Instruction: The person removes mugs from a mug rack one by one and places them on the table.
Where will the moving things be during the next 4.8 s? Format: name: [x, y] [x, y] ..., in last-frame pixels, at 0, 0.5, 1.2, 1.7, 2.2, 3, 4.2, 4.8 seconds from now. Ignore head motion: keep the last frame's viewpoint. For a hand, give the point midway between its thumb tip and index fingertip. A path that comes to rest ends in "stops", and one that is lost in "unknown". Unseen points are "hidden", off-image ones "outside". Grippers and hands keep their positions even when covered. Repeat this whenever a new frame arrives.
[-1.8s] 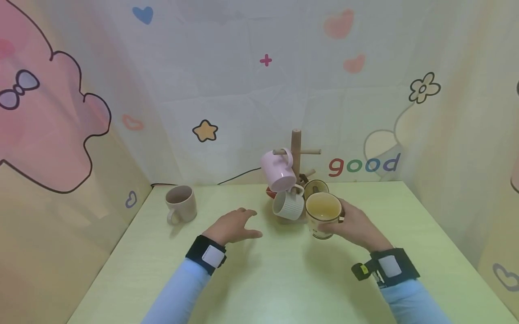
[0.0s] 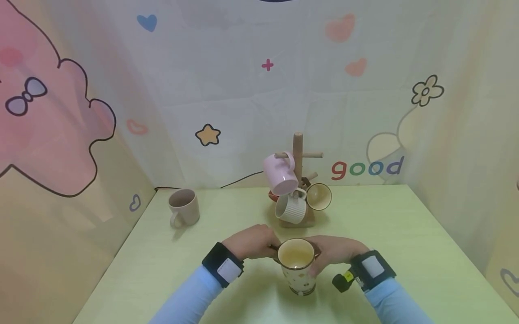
cream patterned mug with brown rim: [298, 265] [291, 260] [263, 239] [233, 213] [217, 204] [214, 205] [208, 197] [208, 197]
left hand: [285, 252] [279, 251] [251, 236] [229, 217] [219, 209] [215, 209] [220, 194] [245, 182]
right hand: [299, 254] [299, 244] [316, 239] [317, 243] [318, 244] unknown

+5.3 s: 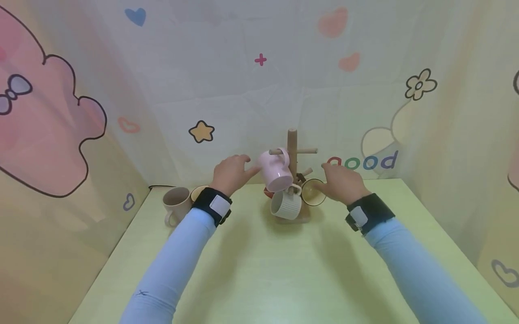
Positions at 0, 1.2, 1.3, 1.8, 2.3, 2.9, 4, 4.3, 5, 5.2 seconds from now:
pink mug: [276, 171] [276, 171] [276, 171] [276, 171] [279, 174] [282, 176] [291, 177] [289, 177] [281, 176] [281, 176]
wooden mug rack: [293, 167] [293, 166] [293, 167] [293, 166] [292, 166] [292, 163] [291, 158] [292, 158] [291, 146] [291, 146]
left hand: [259, 165] [277, 158] [276, 158] [277, 158] [278, 161] [279, 165] [290, 168] [288, 162] [275, 145] [278, 144]
right hand: [318, 175] [311, 154] [311, 154] [311, 153] [310, 151] [310, 148] [308, 144] [308, 141] [288, 161] [288, 163]

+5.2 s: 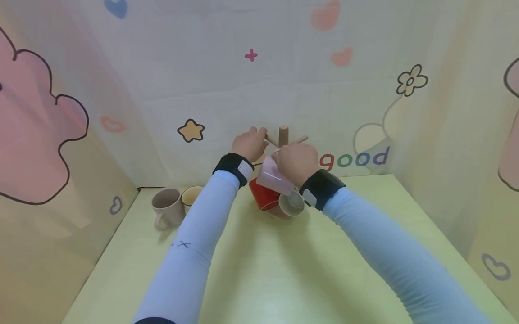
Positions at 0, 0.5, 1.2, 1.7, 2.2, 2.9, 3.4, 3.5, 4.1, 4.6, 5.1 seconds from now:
pink mug: [274, 176] [274, 177] [276, 175] [283, 174] [287, 173] [291, 172] [293, 170] [293, 170] stops
wooden mug rack: [284, 144] [284, 145] [282, 145] [282, 152] [282, 155] [281, 157] [281, 159] [281, 160] stops
left hand: [270, 142] [272, 143] [268, 146] [267, 148] [267, 150] [268, 153] [269, 155] stops
right hand: [281, 163] [280, 164] [283, 166] [288, 167] [296, 159] [301, 155] [302, 152] stops

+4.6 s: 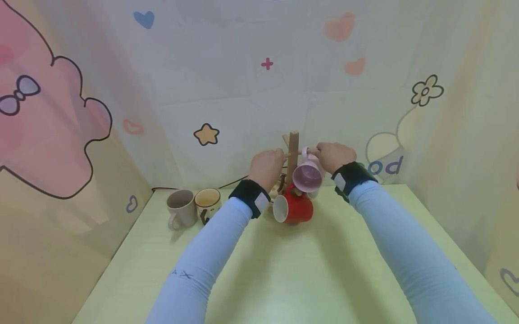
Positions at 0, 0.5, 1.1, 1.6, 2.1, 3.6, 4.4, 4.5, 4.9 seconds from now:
pink mug: [308, 174] [309, 174] [309, 174] [309, 174] [308, 174] [313, 171] [335, 175] [338, 176] [343, 194]
left hand: [285, 161] [284, 162] [274, 170] [266, 185] [265, 197] [262, 211] [263, 210] [262, 211] [261, 215]
right hand: [314, 155] [314, 154] [326, 152] [325, 170] [314, 176] [313, 174] [331, 176] [333, 178] [339, 190]

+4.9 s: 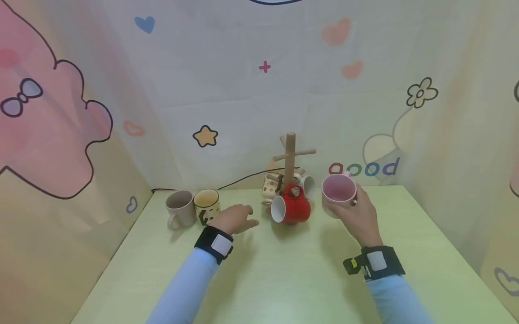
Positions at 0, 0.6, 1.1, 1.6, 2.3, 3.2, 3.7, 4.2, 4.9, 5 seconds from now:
pink mug: [339, 193] [333, 220] [315, 240] [296, 255] [294, 265] [296, 264] [291, 255] [273, 240] [249, 217] [246, 212]
left hand: [259, 215] [260, 224] [268, 223] [279, 231] [285, 251] [282, 256] [275, 251] [260, 241] [243, 223] [241, 219]
right hand: [335, 190] [331, 212] [315, 228] [299, 240] [294, 248] [299, 244] [302, 235] [313, 233] [319, 236] [319, 237]

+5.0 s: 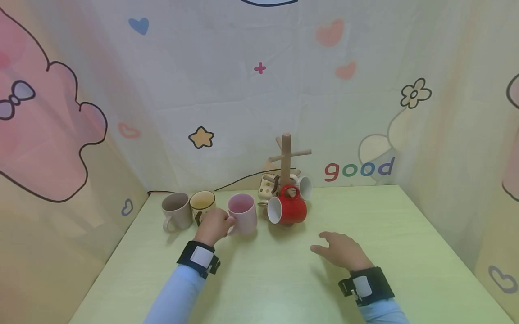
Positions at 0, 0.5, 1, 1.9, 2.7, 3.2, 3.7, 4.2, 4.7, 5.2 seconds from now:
pink mug: [242, 213] [233, 205] stops
left hand: [238, 221] [235, 209] [234, 210] [235, 211] [235, 212] [235, 213] [231, 210] [238, 199] [255, 187] [267, 180]

